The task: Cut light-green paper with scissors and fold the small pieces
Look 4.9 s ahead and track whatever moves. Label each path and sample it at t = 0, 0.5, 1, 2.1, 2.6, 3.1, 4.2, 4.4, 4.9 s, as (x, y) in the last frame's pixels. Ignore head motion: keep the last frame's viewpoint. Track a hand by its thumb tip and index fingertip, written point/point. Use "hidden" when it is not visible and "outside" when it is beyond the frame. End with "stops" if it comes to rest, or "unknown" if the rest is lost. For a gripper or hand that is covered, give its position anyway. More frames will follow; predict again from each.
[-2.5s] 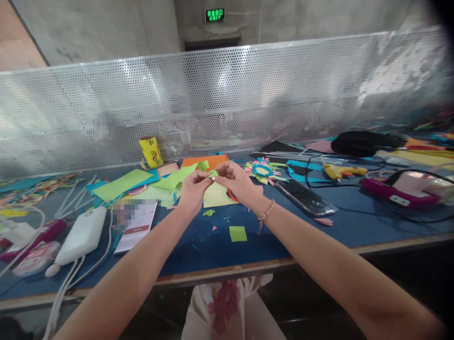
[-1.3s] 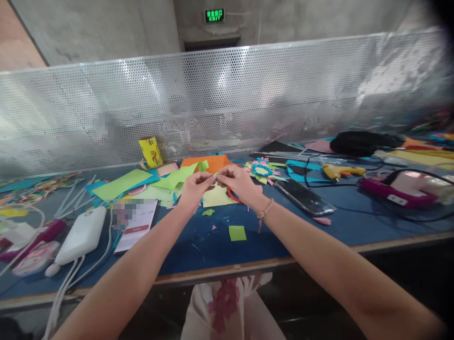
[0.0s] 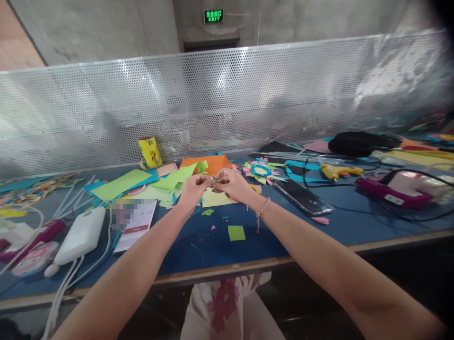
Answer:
right hand: (212, 184)/(217, 180) (215, 184)/(217, 189) (214, 179)/(220, 188) (217, 178)/(211, 176) (218, 179)/(209, 177) (217, 178)/(209, 174) (220, 183)/(210, 183) (221, 184)/(211, 184) (220, 178)/(213, 176)

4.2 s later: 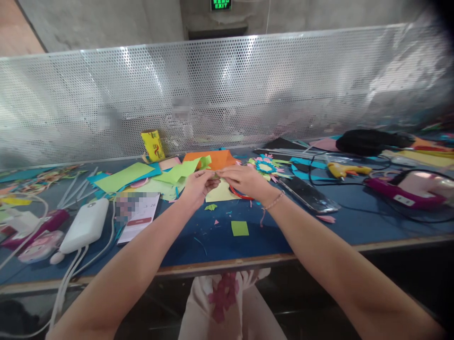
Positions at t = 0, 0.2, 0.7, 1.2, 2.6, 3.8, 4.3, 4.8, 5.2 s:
right hand: (225, 178)/(215, 178) (226, 179)/(215, 179) (225, 173)/(218, 171) (223, 172)/(220, 172) (221, 172)/(224, 179) (219, 175)/(226, 183) (221, 179)/(216, 174) (223, 174)/(220, 175) (223, 168)/(225, 173)

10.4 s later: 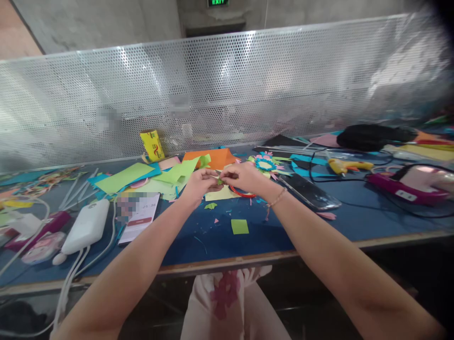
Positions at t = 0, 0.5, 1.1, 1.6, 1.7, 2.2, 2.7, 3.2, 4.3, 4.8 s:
left hand: (218, 182)/(217, 176) (218, 176)/(215, 173) (216, 172)/(212, 169) (220, 172)/(216, 171) (220, 172)/(216, 171) (218, 171)/(215, 172) (220, 176)/(214, 173) (220, 176)/(214, 172) stops
right hand: (223, 179)/(221, 181) (224, 178)/(220, 180) (222, 169)/(215, 170) (219, 171)/(218, 174) (219, 172)/(218, 174) (217, 172)/(217, 176) (216, 173)/(216, 177) (218, 173)/(216, 174) (222, 171)/(220, 170) (222, 172)/(220, 174)

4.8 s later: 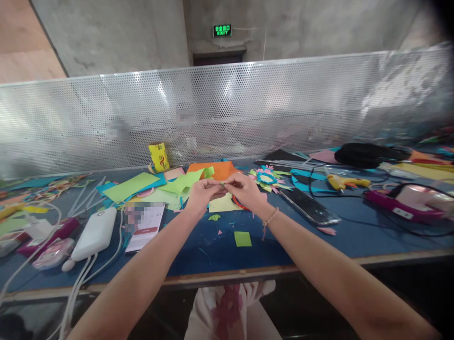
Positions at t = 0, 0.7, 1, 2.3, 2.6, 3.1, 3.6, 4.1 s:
small folded light-green paper piece: (223, 184) (224, 185) (223, 183) (221, 184) (222, 184) (217, 183) (213, 180) (212, 180)
left hand: (224, 185)/(220, 185) (221, 184)/(221, 185) (222, 185)/(218, 183) (219, 184)/(218, 183) (224, 187)/(222, 187) (218, 184)/(218, 186) (211, 180)/(211, 179) (208, 179)/(208, 178)
right hand: (226, 185)/(224, 187) (232, 189)/(223, 190) (226, 185)/(220, 185) (224, 184)/(224, 188) (224, 185)/(225, 189) (236, 185)/(237, 187) (244, 201)/(247, 197) (245, 201)/(246, 199)

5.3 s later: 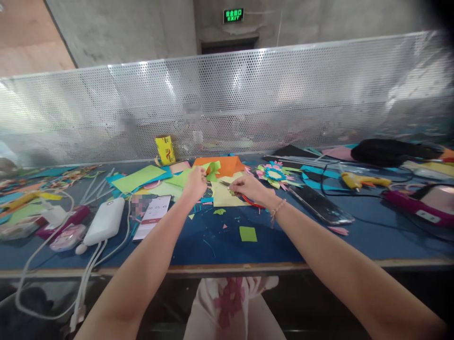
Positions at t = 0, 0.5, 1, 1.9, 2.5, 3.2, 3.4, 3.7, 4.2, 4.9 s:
light-green paper square: (248, 233) (248, 233) (248, 233) (236, 211) (227, 180) (211, 170) stops
scissors with red and yellow handles: (239, 190) (239, 190) (239, 190) (239, 190) (239, 190) (253, 180) (247, 180) (232, 181) stops
right hand: (228, 187)/(230, 193) (225, 209)/(225, 208) (226, 211)/(223, 210) (235, 215)/(233, 210) (238, 183)/(238, 181) (251, 184)/(253, 184) unknown

